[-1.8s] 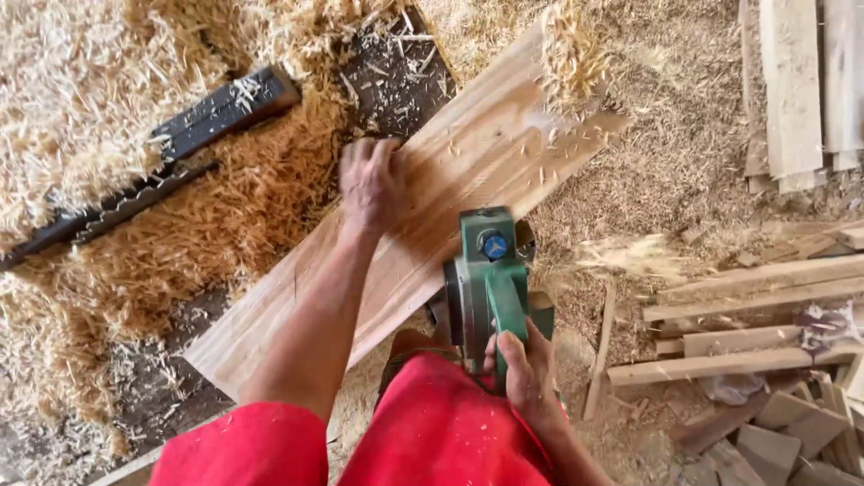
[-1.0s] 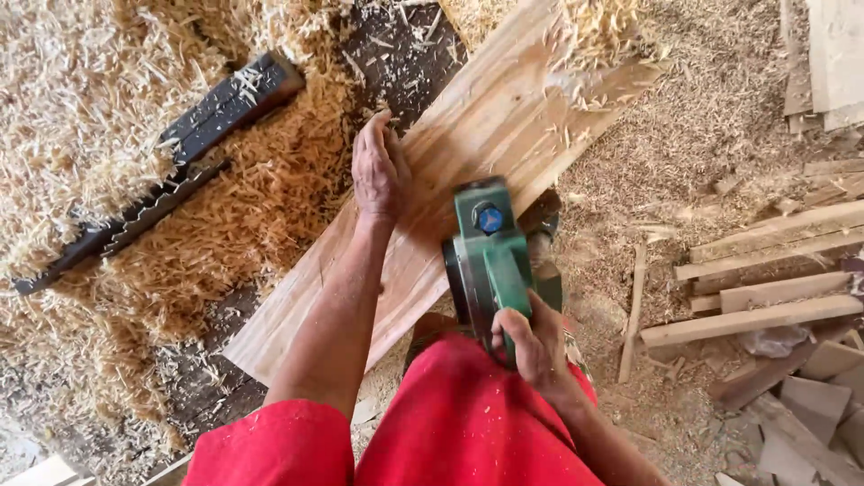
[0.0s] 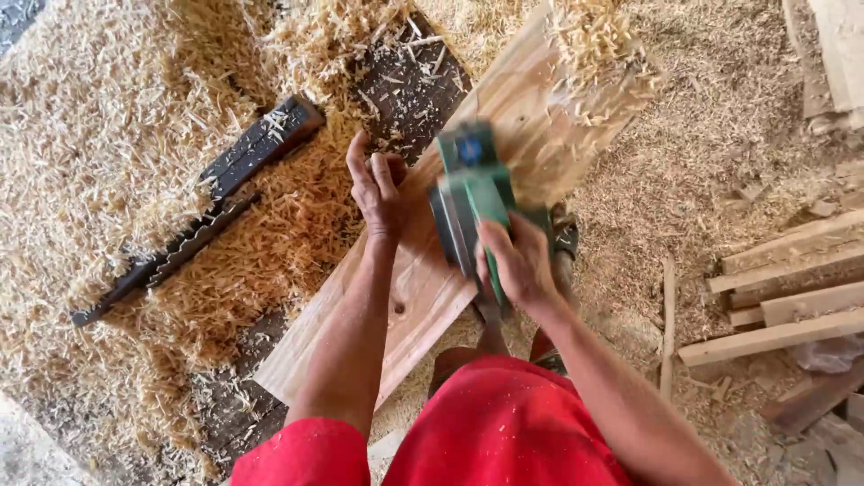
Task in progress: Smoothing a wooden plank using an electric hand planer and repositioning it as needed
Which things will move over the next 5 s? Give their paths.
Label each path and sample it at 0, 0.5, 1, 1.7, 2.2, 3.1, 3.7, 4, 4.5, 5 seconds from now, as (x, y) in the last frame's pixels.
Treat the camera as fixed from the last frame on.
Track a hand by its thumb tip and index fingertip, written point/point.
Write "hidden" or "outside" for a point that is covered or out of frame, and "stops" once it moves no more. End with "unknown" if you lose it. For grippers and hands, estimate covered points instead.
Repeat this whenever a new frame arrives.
green electric hand planer: (479, 209) (504, 291) (594, 209) (585, 211) (556, 30) (523, 60) (621, 172) (616, 51) (609, 192) (618, 13)
wide wooden plank: (445, 223) (449, 223) (422, 243) (425, 232) (427, 240) (422, 228) (425, 241) (428, 225) (440, 203) (442, 215)
left hand: (375, 156)/(362, 134) (388, 155)/(373, 132) (472, 104)/(460, 102) (472, 96)/(463, 102) (466, 94)/(462, 101) (431, 145)/(421, 149) (510, 74)/(495, 70) (503, 52)/(495, 68) (505, 49)/(499, 55) (505, 52)/(495, 63)
right hand: (478, 220)/(480, 258) (505, 331)/(512, 357) (607, 226)/(595, 245) (610, 245)/(588, 249) outside/(562, 26) (540, 33)/(527, 81) (647, 184)/(624, 199) (643, 39)/(621, 73) (624, 236)/(605, 241) outside/(619, 33)

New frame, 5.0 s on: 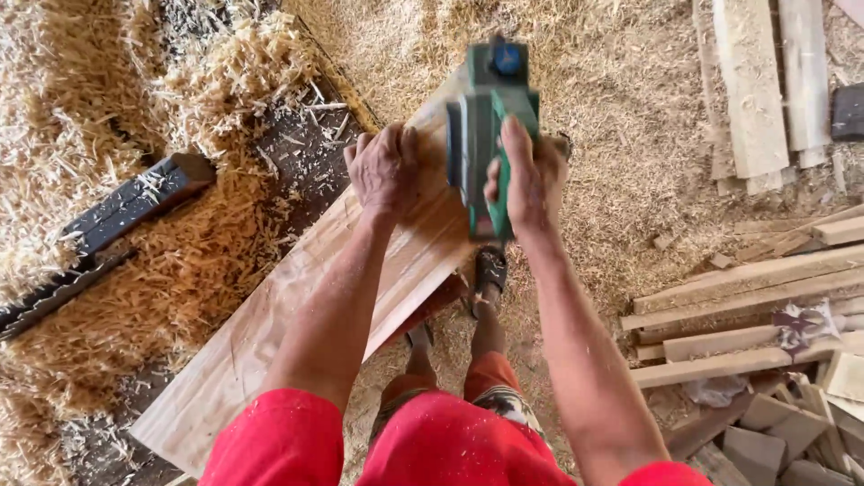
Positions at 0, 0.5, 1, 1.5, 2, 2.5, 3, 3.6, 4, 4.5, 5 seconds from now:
green electric hand planer: (493, 135) (508, 114) (543, 305) (675, 407) (703, 360) (601, 260) (464, 319) (350, 370) (582, 243) (308, 383) (409, 343)
wide wooden plank: (340, 281) (333, 280) (334, 276) (301, 322) (265, 366) (377, 277) (362, 288) (376, 298) (379, 289) (337, 300) (331, 312)
left hand: (412, 130)/(404, 135) (409, 133)/(404, 138) (411, 130)/(408, 138) (463, 203)/(439, 182) (296, 294)/(269, 283) (452, 334)/(477, 288) (456, 354)/(469, 290) (443, 360)/(473, 317) (456, 326)/(451, 280) (469, 318)/(476, 279) (463, 338)/(468, 278)
right hand: (510, 118)/(498, 149) (536, 91)/(514, 124) (580, 339)/(557, 330) (688, 434)/(709, 416) (717, 362)/(733, 356) (655, 275)/(659, 256) (511, 332)/(513, 310) (350, 370)/(369, 356) (637, 251)/(635, 228) (311, 388)/(328, 373) (398, 315)/(425, 310)

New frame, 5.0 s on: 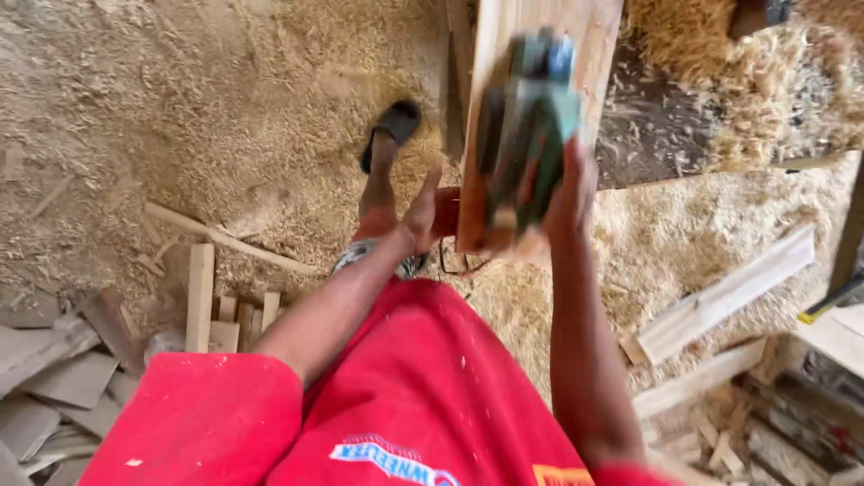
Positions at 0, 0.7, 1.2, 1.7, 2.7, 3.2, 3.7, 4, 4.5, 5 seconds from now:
green electric hand planer: (527, 128) (476, 219) outside (482, 242) (507, 16) (503, 301) (547, 71) (558, 96) (517, 291) outside
wide wooden plank: (540, 47) (535, 81) (522, 81) (536, 68) (510, 121) (532, 116) (529, 89) (501, 124) (511, 118) (501, 84)
left hand: (436, 164)/(477, 192) (421, 167)/(469, 185) (438, 189)/(463, 205) (408, 126)/(466, 163) (416, 120)/(456, 156) (457, 169)/(488, 191) (459, 174)/(490, 205) (450, 181)/(478, 207) (459, 190)/(473, 201) (459, 198)/(472, 211)
right hand: (584, 142)/(546, 160) (507, 247)/(475, 253) outside (504, 279)/(489, 286) outside (526, 353)/(507, 348) (576, 69)/(531, 111) (604, 76)/(560, 113) (535, 340)/(513, 345) outside

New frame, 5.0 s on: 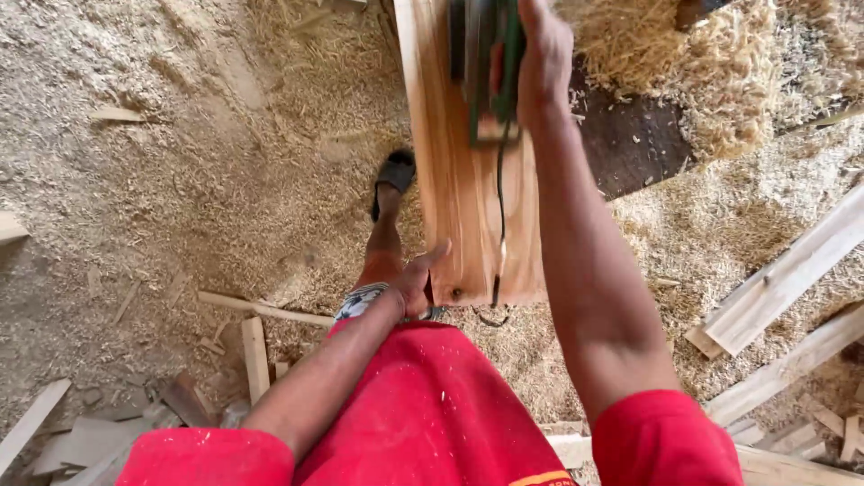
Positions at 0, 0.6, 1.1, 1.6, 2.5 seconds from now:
green electric hand planer: (491, 54) (539, 348) (530, 111) (538, 224) (500, 184)
wide wooden plank: (466, 128) (483, 154) (467, 128) (474, 143) (464, 145)
left hand: (450, 245)/(469, 251) (445, 225)/(464, 228) (445, 225)/(471, 240) (447, 225)/(465, 223) (467, 232)/(476, 240)
right hand: outside/(498, 46) (560, 402)/(544, 409) (554, 111)/(533, 155) (586, 248)/(569, 268) (545, 207)/(534, 226)

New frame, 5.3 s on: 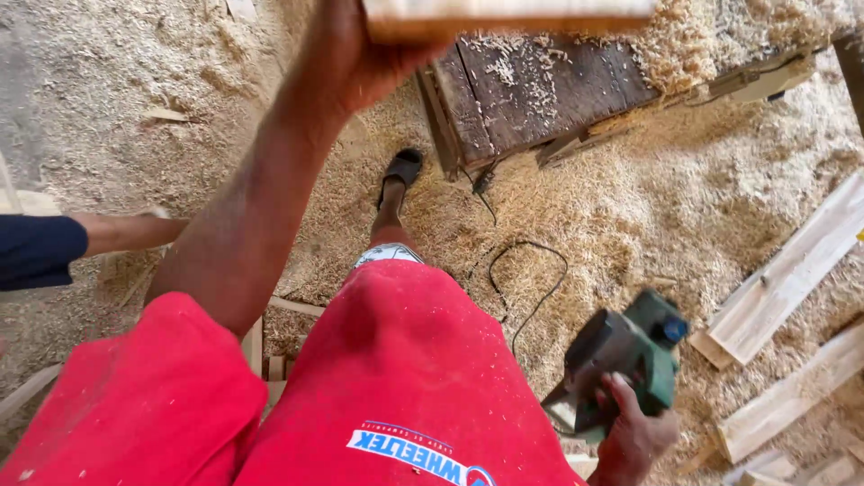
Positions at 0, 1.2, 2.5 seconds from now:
green electric hand planer: (618, 364) (455, 67) (523, 233)
wide wooden plank: hidden (473, 73) (452, 83)
right hand: (614, 376)/(625, 380) (453, 94)/(467, 97) (515, 274)/(529, 282)

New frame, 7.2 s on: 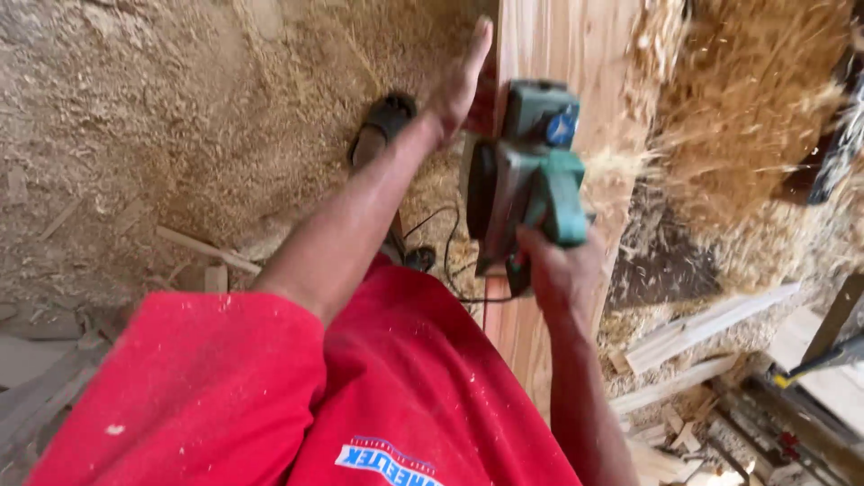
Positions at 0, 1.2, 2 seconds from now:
green electric hand planer: (527, 182) (512, 297) outside
wide wooden plank: (574, 135) hidden (545, 171)
right hand: (524, 233)/(532, 236) (500, 348)/(514, 352) outside

